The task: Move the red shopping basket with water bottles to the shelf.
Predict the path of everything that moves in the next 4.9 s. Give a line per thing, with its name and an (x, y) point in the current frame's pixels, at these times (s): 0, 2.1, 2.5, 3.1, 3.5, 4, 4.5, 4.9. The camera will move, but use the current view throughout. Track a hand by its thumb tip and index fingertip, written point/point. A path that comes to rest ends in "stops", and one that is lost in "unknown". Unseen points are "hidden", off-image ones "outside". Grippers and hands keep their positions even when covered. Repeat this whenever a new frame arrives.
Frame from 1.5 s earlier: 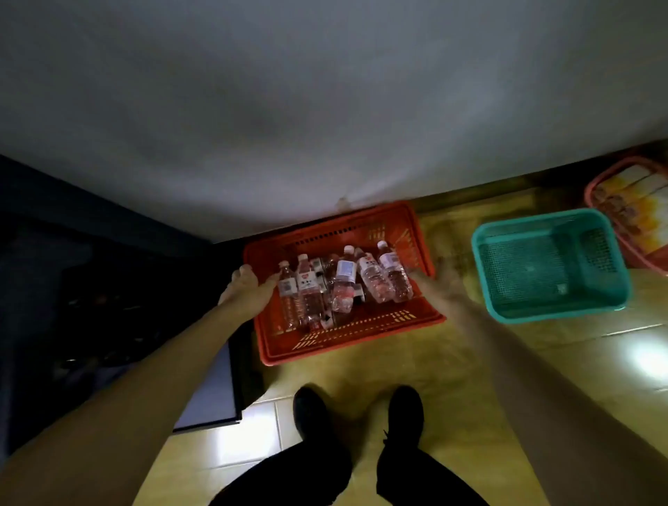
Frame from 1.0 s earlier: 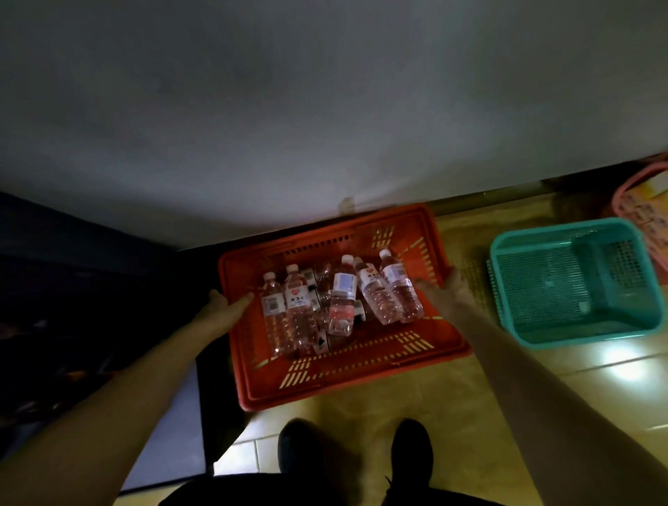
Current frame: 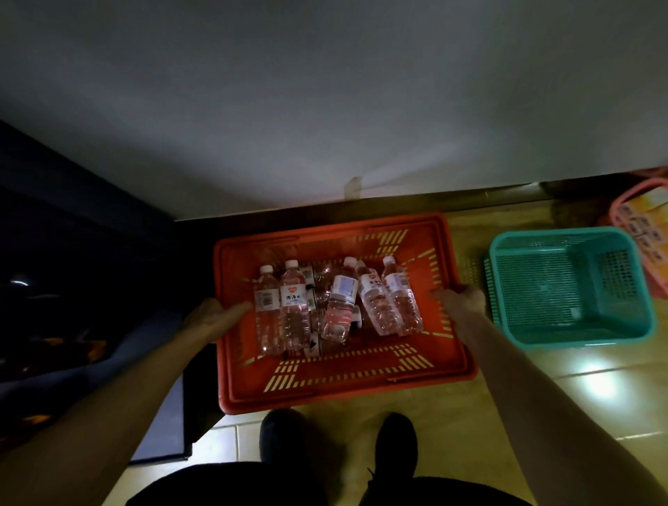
red shopping basket: (342, 312) outside outside outside outside outside outside outside
white-capped water bottle: (295, 305) outside outside outside outside outside outside outside
white-capped water bottle: (341, 299) outside outside outside outside outside outside outside
white-capped water bottle: (377, 299) outside outside outside outside outside outside outside
right hand: (427, 291)/(441, 290) outside outside outside outside outside outside outside

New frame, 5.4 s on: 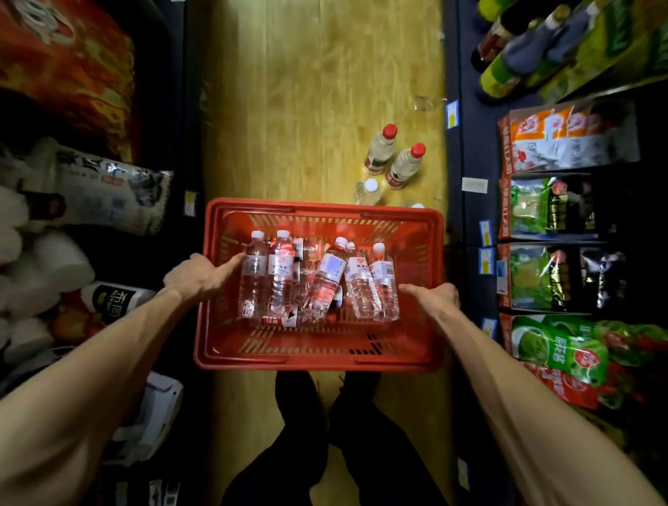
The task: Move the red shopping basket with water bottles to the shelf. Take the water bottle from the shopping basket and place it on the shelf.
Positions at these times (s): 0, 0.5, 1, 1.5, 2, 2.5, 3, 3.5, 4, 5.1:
red shopping basket: (322, 284) (320, 264) (313, 261) (280, 185) outside outside (293, 12) (302, 22) stops
white-capped water bottle: (280, 274) (282, 256) (277, 249) (226, 174) outside outside (252, 18) (251, 31) (251, 31) (263, 43)
white-capped water bottle: (327, 279) (327, 261) (322, 262) (300, 204) (294, 38) outside (301, 45) (303, 62) (303, 62) (317, 59)
white-capped water bottle: (360, 283) (358, 269) (354, 273) (355, 229) (361, 100) (349, 25) (341, 77) (337, 90) stops
left hand: (245, 252)/(195, 269) (249, 235)/(206, 259) (235, 219)/(198, 248) (166, 118)/(131, 173) outside outside outside/(186, 30) (216, 14)/(186, 31) (255, 55)/(237, 37) (280, 70)/(262, 53)
right hand: (399, 284)/(430, 292) (393, 266)/(422, 279) (399, 268)/(423, 283) (455, 161)/(456, 213) outside outside (371, 6)/(387, 35) (367, 20)/(406, 38) (299, 63)/(336, 61) (304, 71)/(329, 64)

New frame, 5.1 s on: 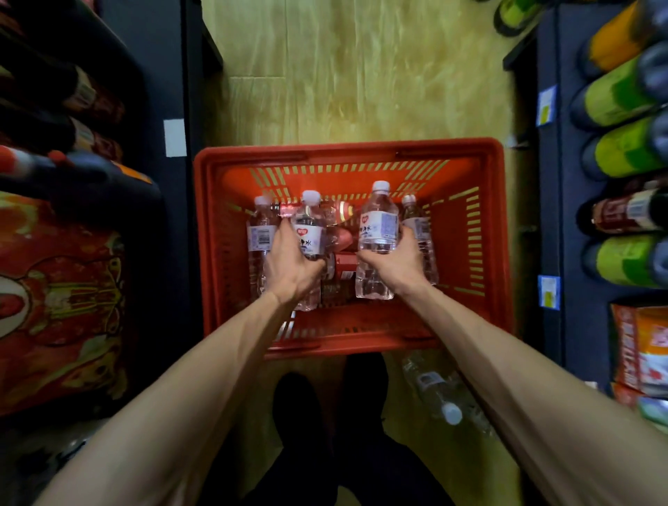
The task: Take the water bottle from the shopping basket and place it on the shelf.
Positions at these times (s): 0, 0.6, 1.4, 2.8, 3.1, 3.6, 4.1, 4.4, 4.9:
white-capped water bottle: (308, 250) (397, 291) hidden hidden hidden hidden hidden hidden hidden
white-capped water bottle: (377, 241) (543, 283) hidden hidden hidden hidden hidden hidden hidden
left hand: (325, 259)/(298, 227) (440, 302)/(385, 182) unknown
right hand: (359, 256)/(388, 232) (510, 315)/(567, 256) unknown

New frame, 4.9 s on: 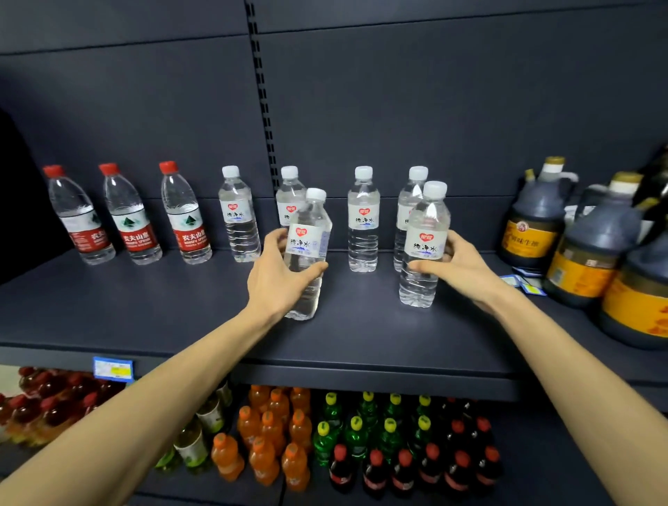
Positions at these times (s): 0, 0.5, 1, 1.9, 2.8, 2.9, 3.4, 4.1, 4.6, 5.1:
white-capped water bottle: (307, 255) (342, 249) (323, 254) (359, 244) (351, 245) stops
white-capped water bottle: (424, 245) (428, 245) (443, 241) (434, 256) stops
left hand: (328, 266)/(290, 230) (364, 266)/(321, 223) (352, 269)/(307, 224) (210, 306)/(197, 283) (1, 409)/outside outside outside outside outside outside
right hand: (414, 270)/(423, 241) (420, 271)/(428, 240) (421, 237)/(437, 214) (339, 258)/(361, 239) (88, 394)/(99, 358) (65, 451)/(74, 418) outside outside outside outside

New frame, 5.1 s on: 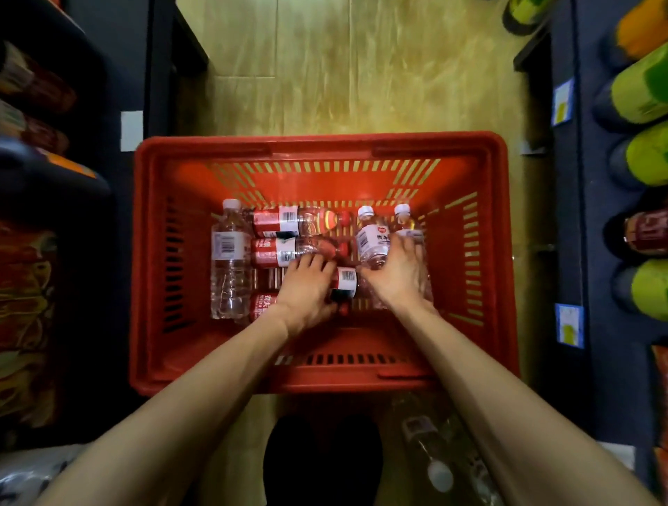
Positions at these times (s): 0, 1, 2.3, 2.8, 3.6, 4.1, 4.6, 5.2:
white-capped water bottle: (374, 250) (424, 274) hidden hidden hidden hidden hidden hidden
red-capped water bottle: (336, 282) (302, 272) hidden hidden hidden hidden hidden hidden
left hand: (336, 304)/(331, 261) (301, 339)/(266, 293) unknown
right hand: (359, 267)/(393, 239) (391, 319)/(429, 270) unknown

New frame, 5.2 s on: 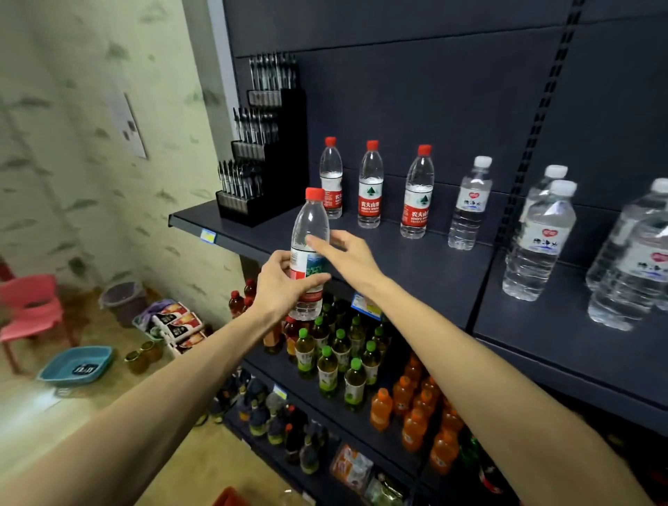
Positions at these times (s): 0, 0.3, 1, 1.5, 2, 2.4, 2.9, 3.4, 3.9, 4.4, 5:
red-capped water bottle: (309, 255) (311, 260) (459, 220) (460, 220) (460, 216) (453, 209) (457, 214) (412, 205) (399, 201) (386, 204) (386, 204)
left hand: (328, 279)/(299, 261) (326, 286)/(298, 259) (297, 261)/(292, 257) (281, 275)/(279, 269) (284, 280)/(283, 275) (243, 309)/(241, 306) (223, 325)/(222, 321) (245, 316)/(245, 310) (214, 329)/(213, 326) (195, 313)/(195, 311) (171, 414)/(173, 413)
right hand: (306, 242)/(316, 240) (297, 244)/(311, 238) (438, 206)/(472, 201) (436, 233)/(470, 225) (433, 234)/(465, 235) (413, 215)/(467, 211) (426, 227)/(481, 224) (400, 223)/(427, 222) (386, 212)/(422, 214) (270, 255)/(274, 246) (204, 409)/(210, 407)

